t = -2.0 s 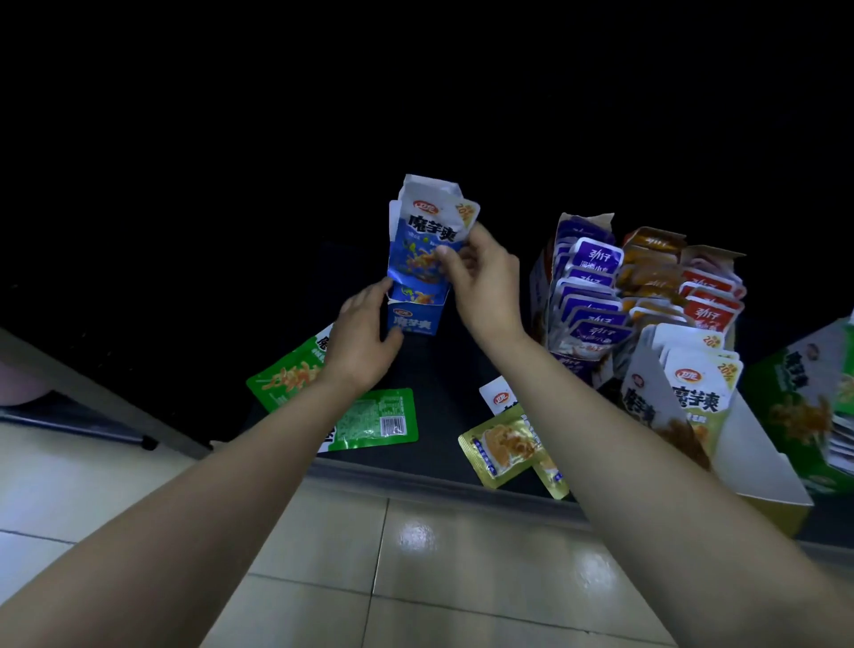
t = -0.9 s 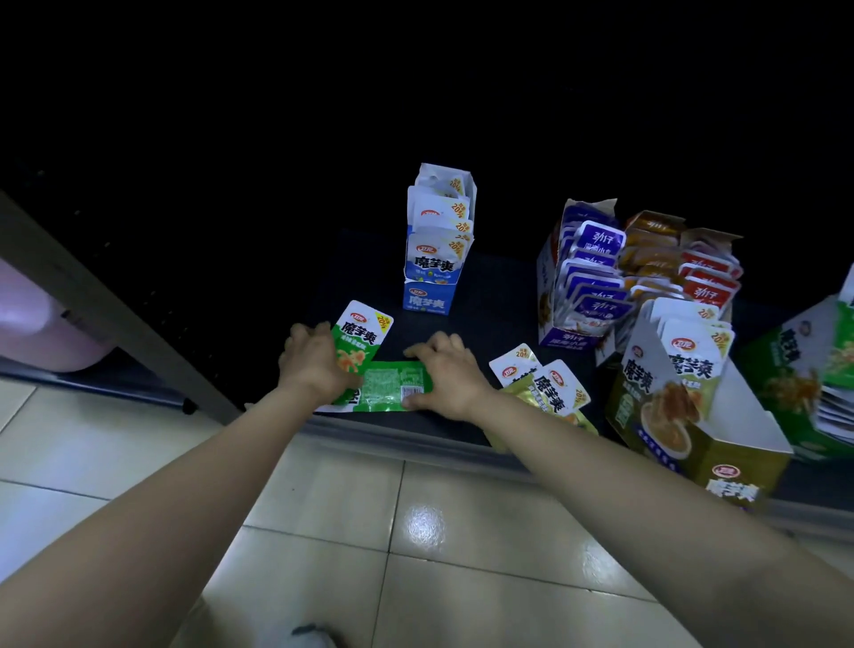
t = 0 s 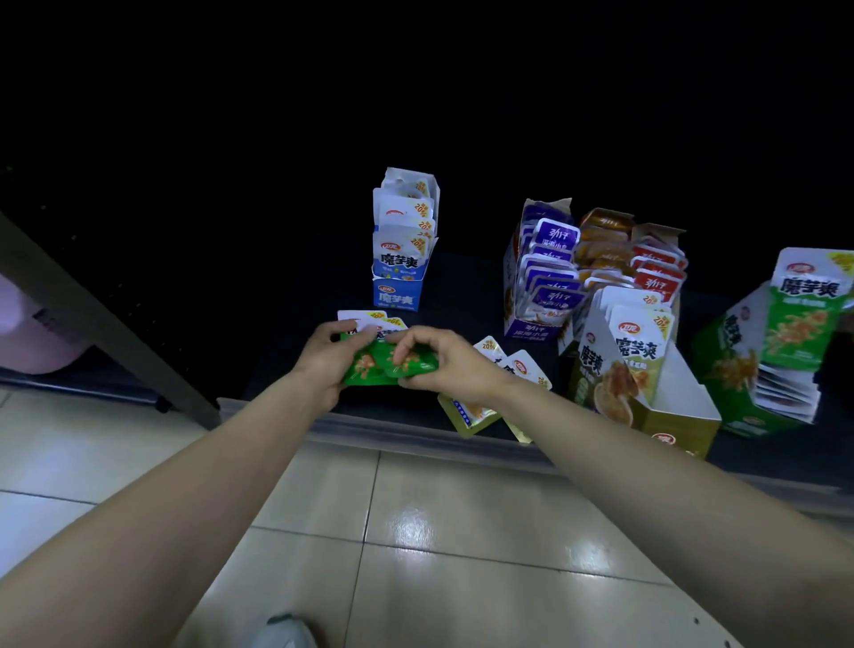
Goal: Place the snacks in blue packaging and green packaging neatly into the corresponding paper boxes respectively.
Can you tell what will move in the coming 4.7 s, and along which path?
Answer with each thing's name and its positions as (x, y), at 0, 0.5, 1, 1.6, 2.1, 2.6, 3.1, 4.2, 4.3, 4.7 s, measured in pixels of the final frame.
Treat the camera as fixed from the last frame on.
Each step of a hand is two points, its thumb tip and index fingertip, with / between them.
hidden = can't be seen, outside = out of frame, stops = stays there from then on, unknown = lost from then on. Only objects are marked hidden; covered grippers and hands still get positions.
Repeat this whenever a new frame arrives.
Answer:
green snack packet: (363, 347) (392, 328) (781, 211) (844, 319) hidden hidden hidden hidden hidden hidden
green snack packet: (395, 357) (401, 328) (761, 226) (820, 326) hidden hidden hidden hidden hidden hidden
yellow snack packets: (491, 397) (491, 397) (491, 397) (491, 397) (491, 397) (491, 397) (487, 395) (717, 267) (697, 302) (643, 343)
yellow snack display box: (643, 381) (643, 381) (643, 381) (643, 381) (643, 381) (643, 381) (643, 381) (643, 381) (644, 401) (642, 401)
left hand: (374, 330)/(366, 325) (386, 296)/(375, 264) (663, 258)/(676, 257) (771, 339)/(761, 298) (750, 328)/(753, 313) (580, 271)/(588, 274) (452, 387)/(473, 366) (592, 323)/(613, 306) (609, 348)/(622, 321) (623, 357)/(613, 327)
right hand: (398, 384)/(396, 363) (397, 316)/(387, 304) (761, 217)/(764, 201) (825, 325)/(828, 307) (818, 361)/(848, 332) (643, 233)/(622, 218) (478, 386)/(548, 362) (717, 261)/(722, 244) (703, 297)/(705, 283) (644, 333)/(663, 321)

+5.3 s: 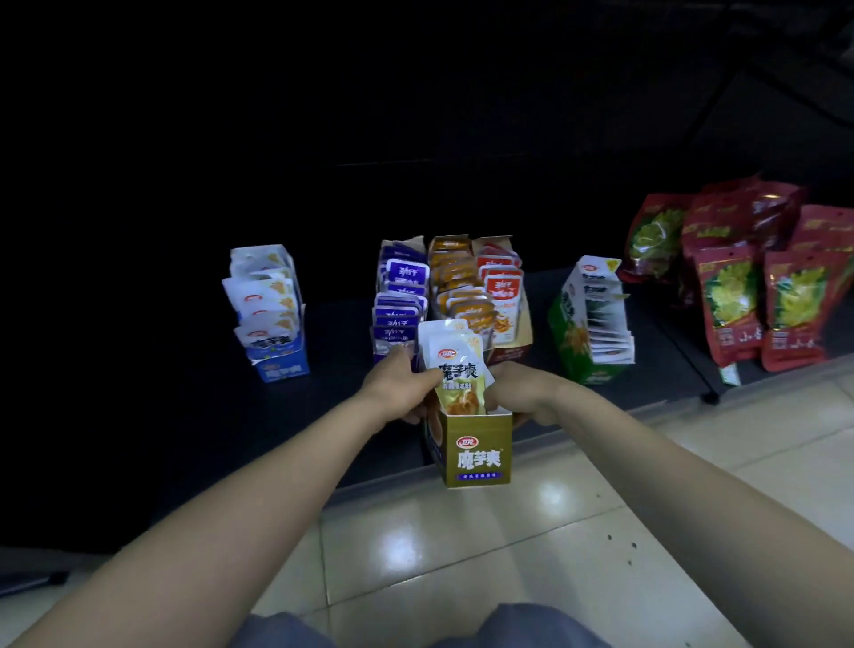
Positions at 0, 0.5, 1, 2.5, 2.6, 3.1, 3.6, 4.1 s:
yellow snack display box: (468, 421) (388, 459) (236, 439) (194, 404) (197, 410) (204, 436) stops
left hand: (442, 376)/(434, 366) (344, 410)/(343, 425) (195, 411)/(192, 411) (231, 459)/(141, 402) (221, 460)/(154, 407) (189, 404)/(140, 358) (180, 420)/(133, 361) (186, 426)/(124, 366)
right hand: (487, 404)/(466, 404) (404, 435)/(388, 440) (247, 409)/(241, 414) (219, 418)/(234, 400) (217, 431)/(234, 407) (199, 397)/(202, 326) (194, 408)/(199, 327) (202, 387)/(191, 329)

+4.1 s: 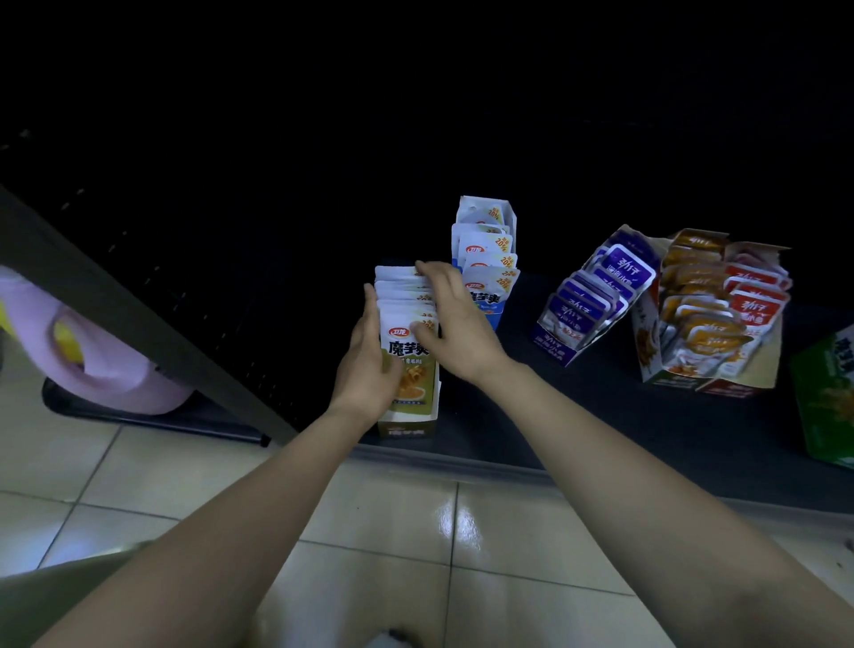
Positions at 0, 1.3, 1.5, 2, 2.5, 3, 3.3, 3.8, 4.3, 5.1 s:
blue snack display box: (486, 270) (486, 270) (484, 282) (485, 271) (481, 273) (475, 301) (483, 344) (485, 358) stops
yellow snack display box: (408, 363) (395, 324) (396, 319) (397, 264) (397, 254) (393, 266) stops
left hand: (393, 353)/(364, 282) (397, 398)/(407, 376) (415, 384)/(416, 377) (403, 316)/(404, 310) (402, 302)/(402, 299) (436, 337)/(436, 297) (447, 367)/(440, 314) (475, 369)/(434, 300) (473, 373)/(451, 334) (480, 369)/(465, 324)
right hand: (416, 322)/(421, 265) (420, 352)/(430, 343) (445, 334)/(494, 311) (453, 284)/(492, 275) (458, 311)/(507, 270) (450, 343)/(496, 303) (471, 376)/(508, 326) (488, 370)/(509, 315) (490, 367)/(500, 335) (487, 315)/(482, 316)

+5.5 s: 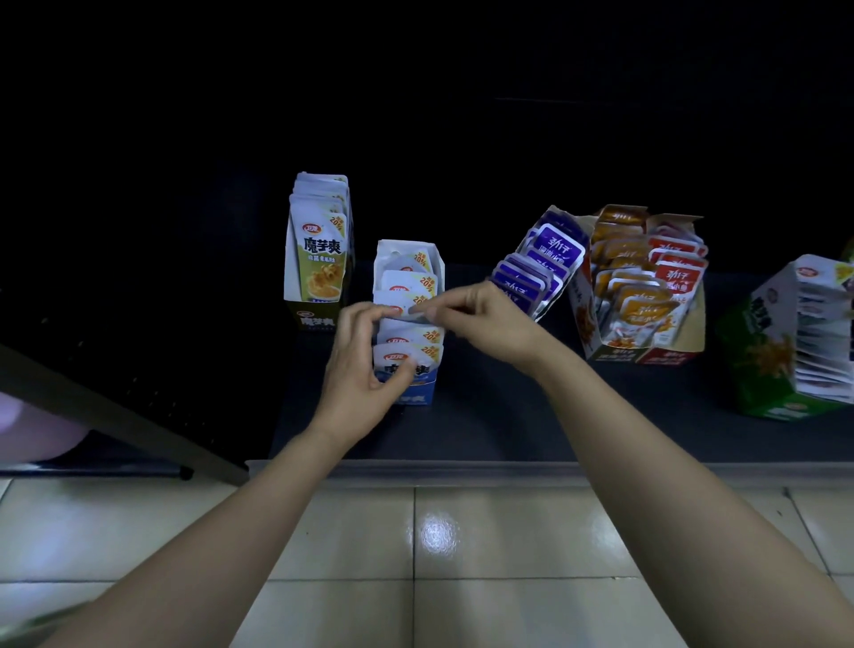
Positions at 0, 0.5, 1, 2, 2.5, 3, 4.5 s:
left hand: (413, 357)/(397, 312) (412, 358)/(397, 317) (411, 360)/(396, 313) (412, 362)/(392, 332) (411, 353)/(401, 328) (423, 344)/(414, 298) (407, 345)/(405, 332)
right hand: (430, 312)/(416, 314) (414, 304)/(424, 301) (422, 302)/(427, 324) (410, 311)/(414, 291) (420, 288)/(418, 289) (420, 316)/(414, 324) (407, 294)/(419, 282)

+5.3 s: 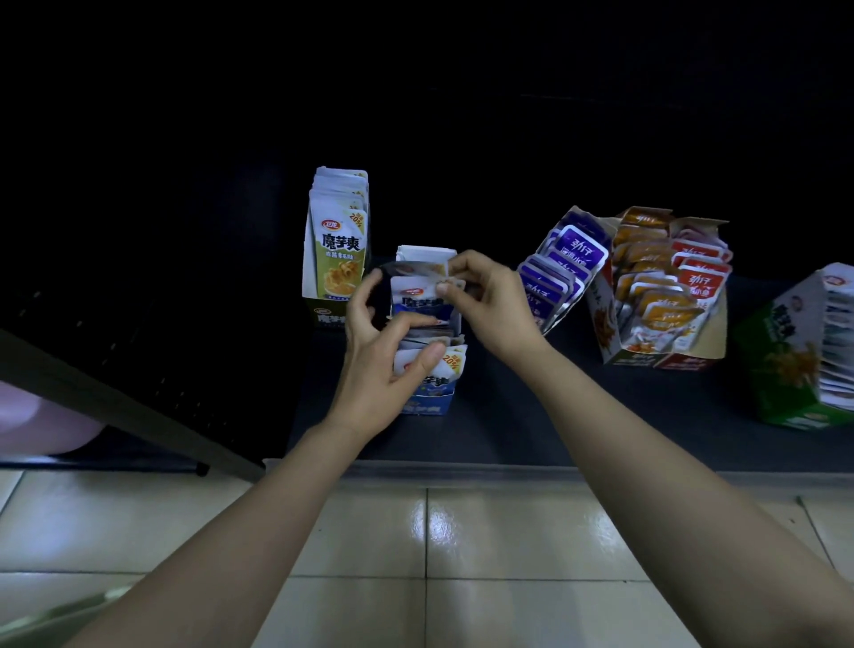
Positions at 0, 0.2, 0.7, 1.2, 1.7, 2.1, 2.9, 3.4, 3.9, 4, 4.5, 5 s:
blue snack display box: (427, 345) (428, 345) (431, 344) (430, 341) (430, 341) (428, 340) (430, 344) (429, 345) (402, 277) (397, 268) (397, 262) (459, 266)
yellow snack display box: (336, 259) (336, 259) (336, 259) (336, 259) (336, 259) (336, 259) (336, 259) (336, 259) (336, 253) (336, 250) (339, 248) (411, 258)
left hand: (440, 344)/(436, 328) (443, 337)/(437, 324) (443, 324)/(414, 274) (433, 305)/(399, 252) (427, 309)/(390, 255) (427, 307)/(384, 242) (421, 302)/(399, 264) (401, 355)/(395, 313) (358, 328)/(343, 285) (360, 332)/(346, 285) (384, 332)/(360, 284) (708, 355)/(716, 323)
right hand: (439, 286)/(441, 281) (446, 290)/(438, 269) (447, 278)/(442, 267) (455, 260)/(452, 238) (437, 275)/(452, 223) (431, 275)/(442, 227) (424, 306)/(444, 254) (434, 381)/(440, 361) (412, 308)/(420, 289) (407, 300)/(414, 277) (419, 290)/(419, 264) (770, 318)/(766, 296)

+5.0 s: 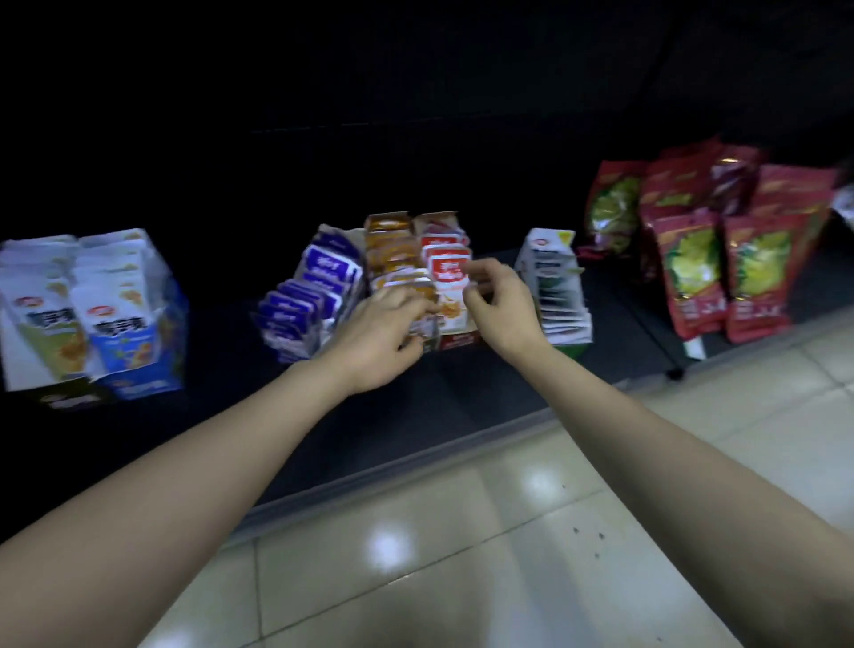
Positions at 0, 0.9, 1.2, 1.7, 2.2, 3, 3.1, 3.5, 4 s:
green snack display box: (555, 297) (524, 321) (509, 351) (514, 356) (511, 357) (500, 349) (499, 350) (505, 351) (513, 349)
left hand: (420, 338)/(430, 307) (521, 349)/(519, 310) (503, 351)/(496, 328) (530, 347)/(500, 269) (533, 336)/(522, 276) (521, 308)/(517, 254) (520, 317)/(516, 258) (513, 313)/(519, 257) (523, 300)/(532, 262)
right hand: (468, 291)/(466, 272) (534, 355)/(550, 344) (533, 387)/(542, 358) (538, 303)/(541, 294) (529, 351)/(536, 285) (536, 282)/(543, 267) (535, 283)/(542, 268) (526, 376)/(528, 337) (530, 332)/(532, 298)

